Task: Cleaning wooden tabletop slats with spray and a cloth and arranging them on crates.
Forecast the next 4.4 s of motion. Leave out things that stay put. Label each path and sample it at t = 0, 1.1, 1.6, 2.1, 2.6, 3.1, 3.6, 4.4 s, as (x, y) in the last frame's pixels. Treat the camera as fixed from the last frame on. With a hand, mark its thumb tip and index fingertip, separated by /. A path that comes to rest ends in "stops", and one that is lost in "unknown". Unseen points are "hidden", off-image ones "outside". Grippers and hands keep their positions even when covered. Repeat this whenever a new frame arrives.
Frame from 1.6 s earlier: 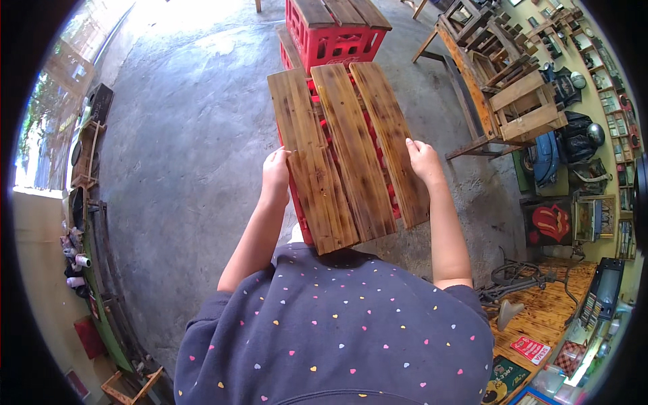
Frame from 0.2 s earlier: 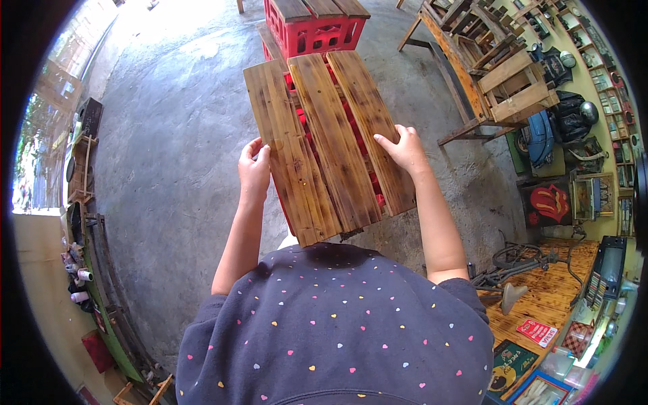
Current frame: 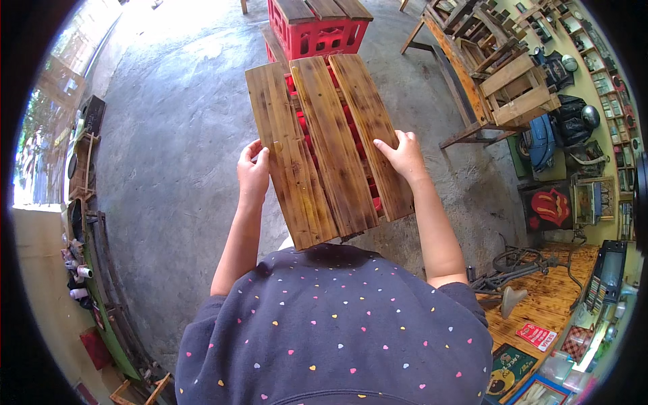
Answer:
red crate stool with wooden slat top: (330, 147) (329, 144) (329, 144) (324, 145) (270, 146) (236, 179) (259, 188) (259, 182)
left hand: (265, 147)/(262, 140) (270, 152)/(259, 141) (261, 147)/(251, 144) (256, 145)/(267, 142) (190, 148)/(214, 144) (188, 185)/(200, 184) (226, 193)/(231, 190) (237, 197)/(230, 193)
right hand: (374, 143)/(398, 132) (383, 137)/(399, 128) (390, 127)/(391, 128) (382, 115)/(360, 121) (318, 99)/(309, 109) (266, 156)/(275, 164) (278, 177)/(285, 184) (296, 213)/(301, 213)

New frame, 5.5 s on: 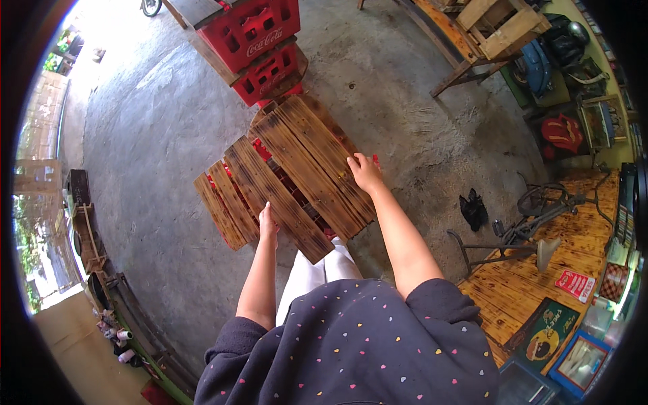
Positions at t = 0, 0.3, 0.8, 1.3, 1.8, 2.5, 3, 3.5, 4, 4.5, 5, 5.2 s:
red crate stool with darker slat top: (304, 177) (296, 179) (284, 187) (244, 189) (440, 101) (428, 108) (386, 120) (377, 122) (380, 117) stops
oval wooden table on red crate: (322, 114) (322, 114) (322, 114) (322, 114) (322, 114) (322, 114) (322, 114) (322, 114) (322, 114) (322, 114) (312, 171) (311, 170)
left hand: (268, 202)/(270, 205) (257, 200)/(267, 200) (230, 207)/(244, 201) (166, 231)/(186, 212) (354, 90)/(359, 87) (392, 104)/(381, 111) (354, 121)/(349, 129) (350, 125)/(345, 132) (373, 125)/(363, 125) (316, 184)/(313, 183) (277, 205)/(283, 210) (276, 200)/(286, 205)
right hand: (349, 158)/(357, 155) (342, 146)/(347, 151) (319, 154)/(329, 158) (291, 151)/(296, 150) (516, 95)/(493, 92) (466, 98)/(457, 102) (418, 108)/(414, 114) (407, 111)/(405, 117) (409, 125)/(410, 128) (377, 142)/(376, 149) (351, 140)/(346, 151) (350, 139)/(344, 149)

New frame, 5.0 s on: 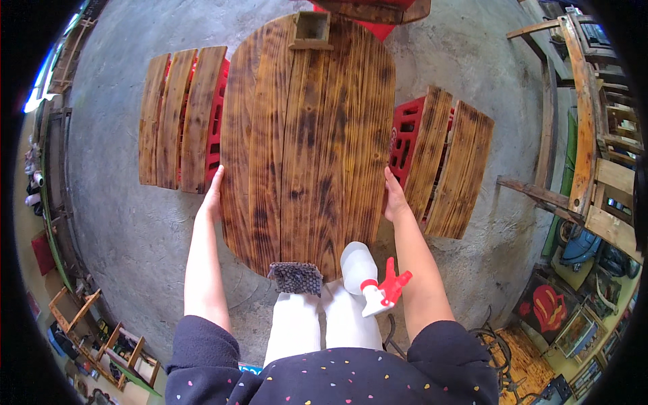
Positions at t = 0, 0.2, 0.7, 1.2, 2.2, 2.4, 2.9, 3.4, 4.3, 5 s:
red crate stool with wooden slat top: (182, 119) (182, 119) (182, 119) (182, 119) (181, 121) (181, 126) (183, 133) (194, 151) (201, 146) (201, 146)
red crate stool with darker slat top: (443, 162) (443, 162) (443, 162) (443, 162) (457, 165) (460, 167) (461, 166) (450, 175) (440, 182) (440, 182)
oval wooden table on red crate: (307, 147) (308, 145) (318, 151) (325, 157) (311, 171) stops
white spray bottle with red trigger: (367, 276) (367, 276) (367, 276) (367, 276) (367, 276) (367, 276) (367, 276) (367, 276) (367, 276) (373, 291)
right hand: (388, 166)/(369, 168) (389, 162)/(368, 162) (398, 168)/(377, 166) (399, 184)/(377, 184) (435, 221)/(421, 221) (440, 218)/(426, 215) (444, 219)/(433, 213) (435, 232)/(424, 227) (390, 278)/(392, 275) (361, 286)/(405, 258)

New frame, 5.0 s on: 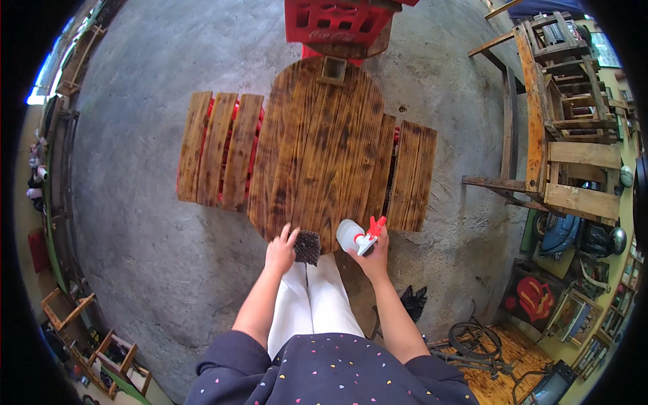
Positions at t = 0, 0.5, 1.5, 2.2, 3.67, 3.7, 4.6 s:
white spray bottle with red trigger: (358, 238) (352, 239) (206, 196) (228, 214) (214, 253) (212, 252) (207, 228)
dark grey knitted cloth: (306, 247) (299, 255) (136, 239) (147, 246) (188, 178) (187, 179) (187, 155)
left hand: (290, 251)/(295, 230) (289, 259)/(288, 251) (136, 248)/(141, 242) (144, 253)/(149, 248) (200, 202)/(200, 187) (201, 200)/(200, 183) (203, 159)/(202, 144)
right hand: (350, 249)/(381, 225) (342, 236)/(355, 210) (203, 184)/(214, 185) (226, 206)/(234, 206) (215, 256)/(220, 241) (214, 255)/(219, 241) (204, 236)/(215, 227)

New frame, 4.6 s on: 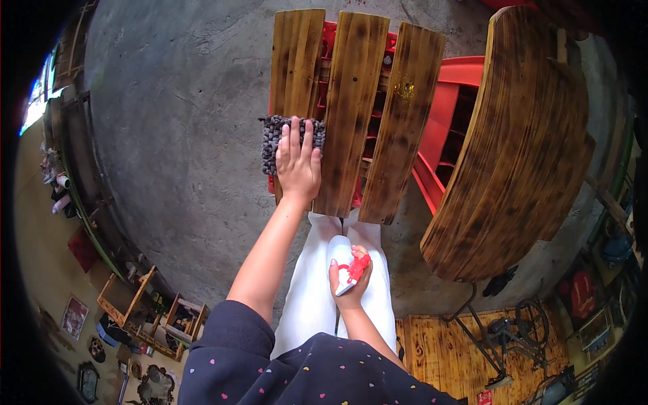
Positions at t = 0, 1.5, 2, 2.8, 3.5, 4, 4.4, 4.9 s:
white spray bottle with red trigger: (344, 263) (347, 251) (351, 248) (369, 254) (364, 259) (366, 260) stops
dark grey knitted cloth: (292, 144) (356, 33) (399, 74) (364, 164) (366, 198) (315, 164) (344, 177) (305, 179)
left hand: (317, 138)/(310, 110) (402, 35)/(386, 1) (415, 90)/(424, 72) (389, 193)/(410, 172) (362, 231)/(383, 225) (347, 194)/(360, 172) (375, 200)/(389, 179) (332, 201)/(350, 193)
right hand: (332, 263)/(353, 253) (328, 250)/(358, 239) (330, 247)/(361, 237) (358, 248)/(386, 242) (360, 258)/(380, 245) (361, 257)/(381, 244) (359, 261)/(380, 247) (359, 263)/(380, 249)

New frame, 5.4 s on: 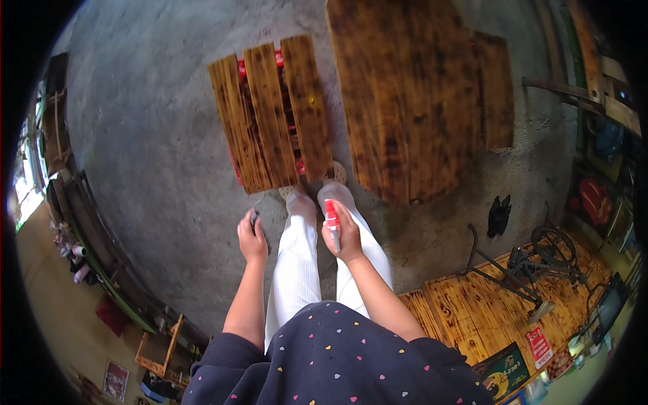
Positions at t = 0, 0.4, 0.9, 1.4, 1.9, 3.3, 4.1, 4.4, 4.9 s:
white spray bottle with red trigger: (333, 223) (422, 194) (464, 195) (464, 225) (456, 236) (464, 210) (436, 226) (433, 222) (435, 219)
dark grey knitted cloth: (253, 220) (274, 237) (362, 246) (343, 250) (354, 244) (411, 190) (435, 42) (426, 56) (406, 41)
left hand: (258, 219)/(251, 210) (280, 234)/(271, 223) (360, 232)/(350, 218) (344, 232)/(331, 219) (355, 225)/(346, 213) (418, 170)/(404, 156) (436, 57)/(429, 29) (413, 30)/(407, 29) (404, 42)/(397, 39)
right hand: (327, 224)/(332, 201) (415, 174)/(414, 179) (457, 173)/(457, 173) (452, 218)/(454, 210) (439, 233)/(443, 224) (455, 205)/(460, 194) (425, 227)/(437, 208) (425, 226)/(437, 205) (427, 223)/(438, 200)

